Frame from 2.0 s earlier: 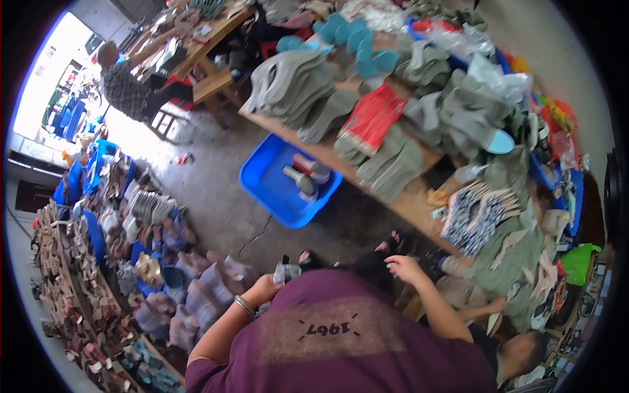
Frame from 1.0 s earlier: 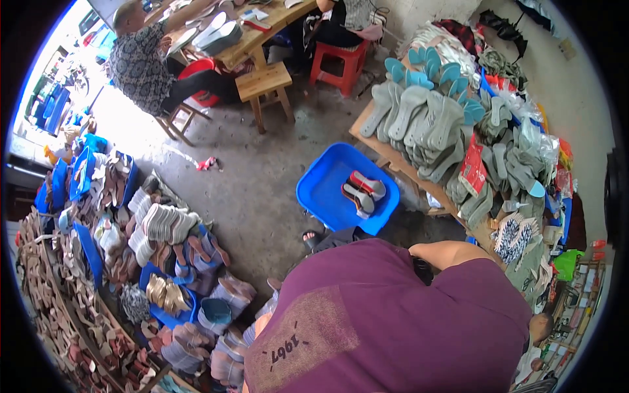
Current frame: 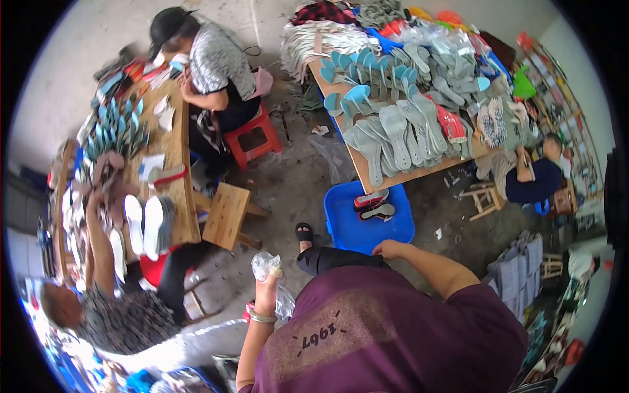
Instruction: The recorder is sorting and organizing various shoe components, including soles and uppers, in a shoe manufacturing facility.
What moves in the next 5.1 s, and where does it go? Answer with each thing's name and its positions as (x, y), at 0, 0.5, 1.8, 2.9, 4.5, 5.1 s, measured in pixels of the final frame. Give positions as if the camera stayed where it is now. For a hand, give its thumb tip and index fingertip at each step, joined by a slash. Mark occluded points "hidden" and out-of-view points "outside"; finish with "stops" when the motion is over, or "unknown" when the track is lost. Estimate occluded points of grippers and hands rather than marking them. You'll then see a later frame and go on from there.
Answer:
small crumpled clear wrapper: (264, 264) (237, 162) (349, 17) hidden outside (352, 2)
green woven sack: (378, 12) (378, 12) (378, 12) (389, 18) outside (366, 7)
loose red plastic bag: hidden hidden (391, 38) (391, 38) (387, 19) (382, 15)
left hand: (277, 269)/(278, 262) (247, 171)/(249, 171) (352, 20)/(350, 19) (387, 10)/(387, 6) outside (352, 3)/outside
right hand: (381, 258)/(376, 256) (330, 186)/(327, 182) (374, 29)/(377, 23) (400, 19)/(404, 17) outside (382, 6)/(383, 6)

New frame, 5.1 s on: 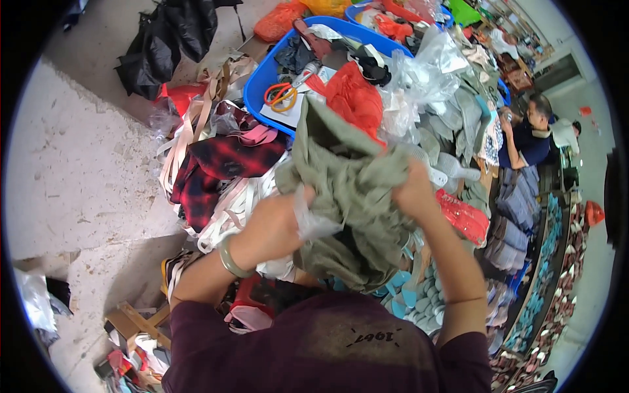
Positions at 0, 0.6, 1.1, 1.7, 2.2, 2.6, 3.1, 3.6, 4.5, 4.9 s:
small crumpled clear wrapper: (311, 218) (301, 235) (296, 224) (295, 222) (294, 220) (293, 224) (295, 221) (295, 223) hidden hidden
green woven sack: (349, 201) (285, 190) (290, 179) (291, 173) stops
full knotted red plastic bag: (352, 96) (352, 96) (352, 96) (366, 112) (374, 122) (371, 125) (334, 101) stops
loose red plastic bag: (364, 166) (363, 187) stops
white and blue glove box: hidden (325, 90) (325, 90) (335, 95) (337, 97) (328, 106) (310, 73) stops
dark gray plastic bag: (293, 56) (293, 56) (293, 56) (293, 56) (293, 56) (293, 56) (293, 56) (301, 43) (305, 50) (333, 19)
left hand: (315, 222)/(308, 199) (287, 236)/(305, 203) (298, 223)/(296, 197) (299, 224)/(300, 198) (297, 223)/(301, 196) (299, 225)/(300, 200) (297, 221)/(303, 194) (295, 225)/(305, 198) (304, 235)/(307, 207) (307, 236)/(309, 203)
right hand: (383, 172)/(379, 159) (293, 212)/(282, 187) (316, 130)/(309, 123) (343, 88)/(344, 69) (367, 105)/(364, 96) (372, 124)/(364, 115) (339, 77)/(333, 61) (301, 63)/(299, 55) (303, 68)/(303, 49) (340, 18)/(342, 19)

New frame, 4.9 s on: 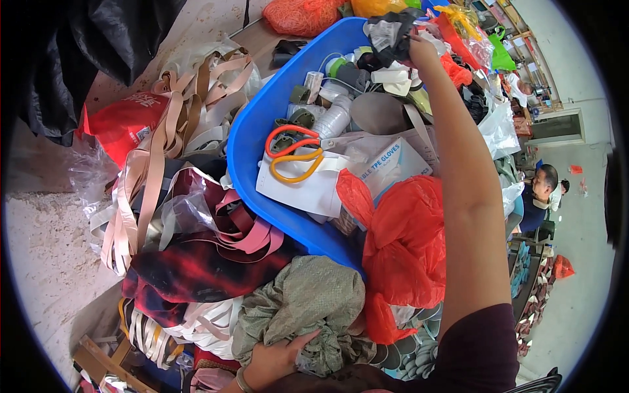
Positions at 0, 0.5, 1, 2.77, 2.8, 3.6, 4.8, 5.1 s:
green woven sack: (303, 312) (303, 313) (309, 312) (316, 319) stops
full knotted red plastic bag: (405, 236) (405, 236) (405, 236) (304, 95) (303, 91) (329, 151) stops
white and blue glove box: (391, 167) (391, 167) (391, 167) (353, 142) (350, 147) hidden (365, 205) (365, 205)
dark gray plastic bag: (391, 35) (377, 21) (363, 56) stops
dark navy cloth with strap: (467, 180) (467, 180) (467, 180) (467, 180) (467, 180) (483, 175) (369, 92) (369, 92)
printed paper form: (406, 169) (406, 169) (406, 169) (406, 169) (406, 169) (406, 169) (429, 191) (500, 190)
left hand: (312, 368)/(316, 332) (309, 362)/(316, 330) (302, 354)/(318, 329) (300, 341)/(313, 319) stops
right hand: (399, 38)/(397, 37) (380, 28)/(389, 24) (381, 130)/(371, 91) (343, 160)/(348, 152) (339, 165)/(343, 158) (469, 215)/(472, 200) (429, 207)/(428, 203) (522, 202)/(514, 194)

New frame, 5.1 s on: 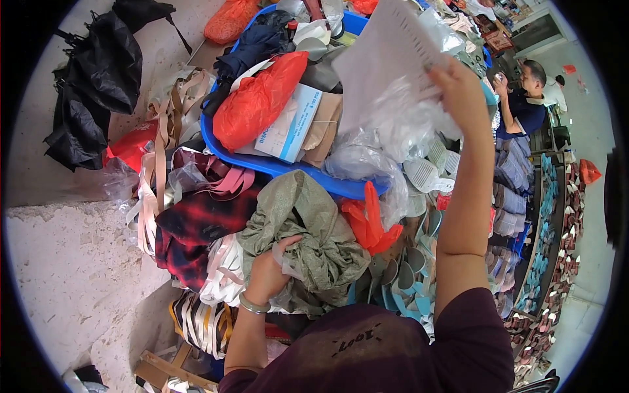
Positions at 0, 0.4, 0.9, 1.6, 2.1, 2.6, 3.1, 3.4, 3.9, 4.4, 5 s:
printed paper form: (385, 64) (324, 14) (288, 35) stops
large clear plastic bag: (405, 128) (405, 128) (405, 128) (405, 128) (374, 134) (385, 76) (340, 16) (333, 36) (351, 169) (354, 164) (354, 164)
right hand: (430, 67)/(426, 67) (343, 19)/(347, 18) (311, 110)/(326, 99) (289, 132)/(298, 119) (394, 127)/(386, 111) (406, 44)/(407, 43) outside (364, 4)/outside (349, 165)/(362, 154) (356, 113)/(353, 98) (364, 80)/(380, 62)

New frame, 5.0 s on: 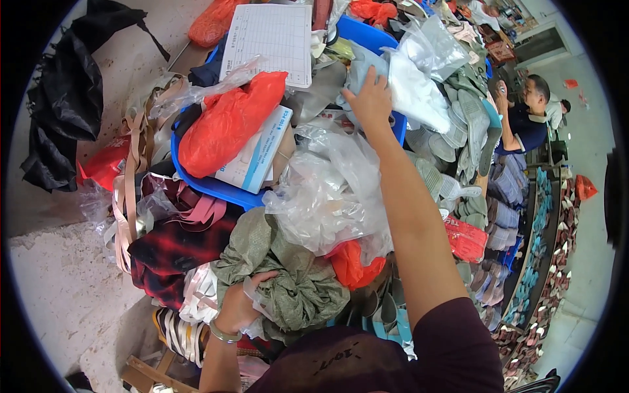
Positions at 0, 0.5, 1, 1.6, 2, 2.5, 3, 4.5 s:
small crumpled clear wrapper: (255, 295) (257, 293) (255, 292) (252, 291) (249, 293) (252, 300) (248, 300) (245, 303)
gray-blue mailer bag: (365, 75) (383, 67) (417, 69) (284, 135) (275, 162) stops
gray insole piece: (318, 91) (318, 91) (318, 91) (318, 91) (318, 91) (290, 90) (292, 90) (368, 41)
pink tissue pack: hidden hidden hidden hidden (356, 71) (356, 71) (356, 71) (397, 51)
left hand: (273, 302)/(275, 273) (273, 303)/(275, 275) (270, 300)/(274, 275) (268, 300)/(273, 273) (268, 302)/(272, 275) (266, 307)/(271, 279) (261, 309)/(271, 279) (263, 318)/(264, 282)
right hand: (355, 94)/(374, 75) (405, 83)/(405, 71) (416, 85)/(417, 74) (324, 148)/(306, 139) (260, 176)/(254, 163) (284, 96)/(289, 87) (286, 108)/(285, 103) (409, 50)/(406, 48)

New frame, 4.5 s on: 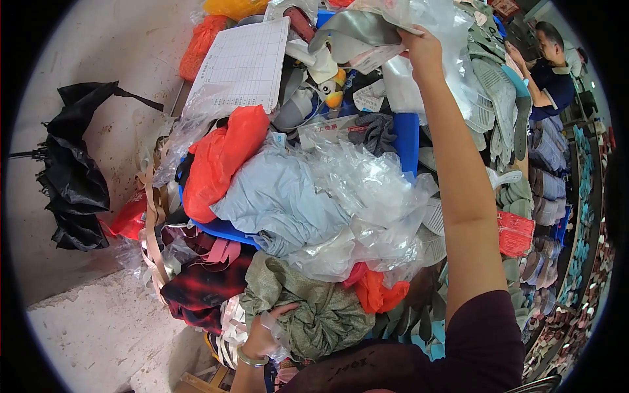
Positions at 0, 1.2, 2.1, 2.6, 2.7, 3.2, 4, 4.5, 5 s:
small crumpled clear wrapper: (273, 330) (276, 330) (287, 333) (291, 333) (291, 333) (289, 330) (291, 332) (287, 327) (289, 323)
printed paper form: (241, 67) (184, 72) (226, 89) stops
gray insole piece: (352, 31) hidden (294, 160) stops
pink tissue pack: (381, 34) (309, 123) stops
yellow plastic packet: (340, 45) (340, 45) (340, 45) (352, 33) (353, 25) (354, 24) (345, 46) stops
white printed label piece: (370, 96) (370, 96) (370, 96) (370, 96) (370, 96) (370, 96) (395, 84) hidden hidden
maroon shoe sole: (300, 24) (300, 24) (300, 24) (300, 24) (288, 35) (278, 47) stops
left hand: (290, 343)/(292, 308) (290, 335)/(299, 309) (295, 340)/(304, 310) (300, 344)/(306, 312) (300, 342)/(306, 312) (302, 341)/(306, 310) (301, 342)/(307, 311) (301, 336)/(307, 305) (301, 335)/(304, 302)
right hand: (400, 28)/(397, 27) (200, 96)/(207, 74) (338, 43)/(336, 34) (363, 28)/(365, 28) (367, 16)/(368, 15) (369, 19)/(372, 16) (416, 83)/(408, 77) (350, 98)/(351, 93) (242, 77)/(246, 74)

